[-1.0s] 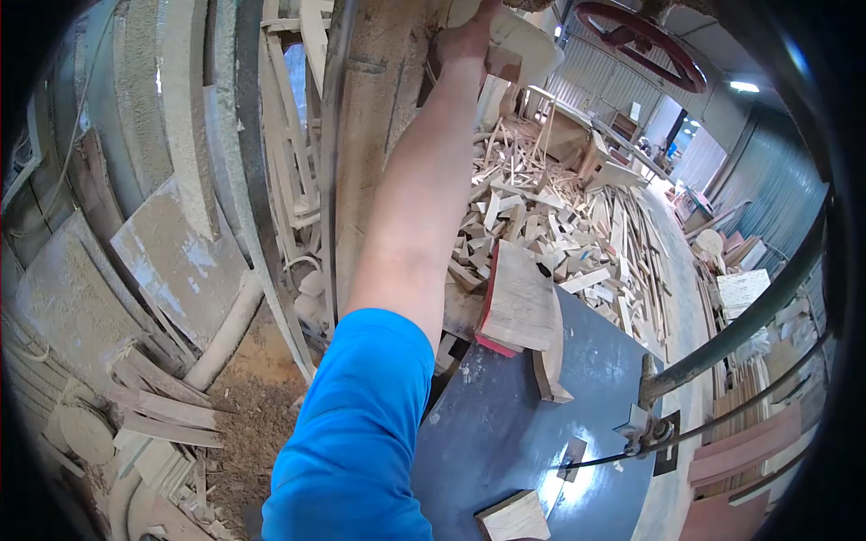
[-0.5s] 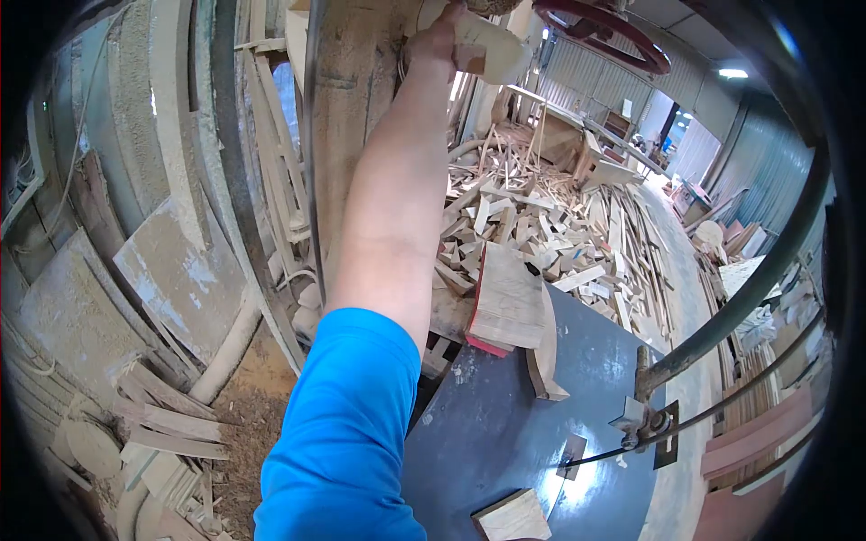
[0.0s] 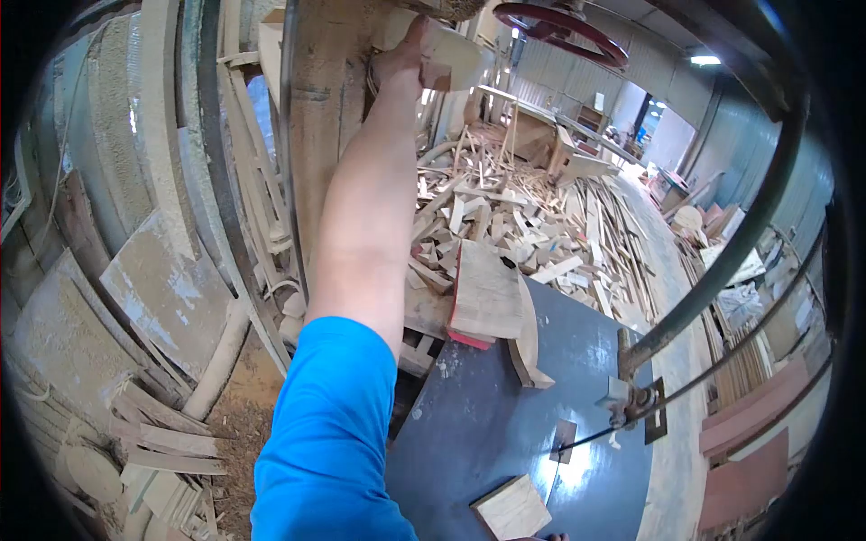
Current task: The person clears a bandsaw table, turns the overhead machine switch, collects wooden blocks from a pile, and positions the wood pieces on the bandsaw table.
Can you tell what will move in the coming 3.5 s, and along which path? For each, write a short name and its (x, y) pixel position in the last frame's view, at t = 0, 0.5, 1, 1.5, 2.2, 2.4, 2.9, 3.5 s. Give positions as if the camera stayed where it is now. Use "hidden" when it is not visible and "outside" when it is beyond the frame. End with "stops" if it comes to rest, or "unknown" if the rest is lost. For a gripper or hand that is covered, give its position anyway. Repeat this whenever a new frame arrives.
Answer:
small pale block with a brown end: hidden (444, 411) (474, 429) (546, 432) (529, 412) (490, 437) (372, 389) (396, 383)

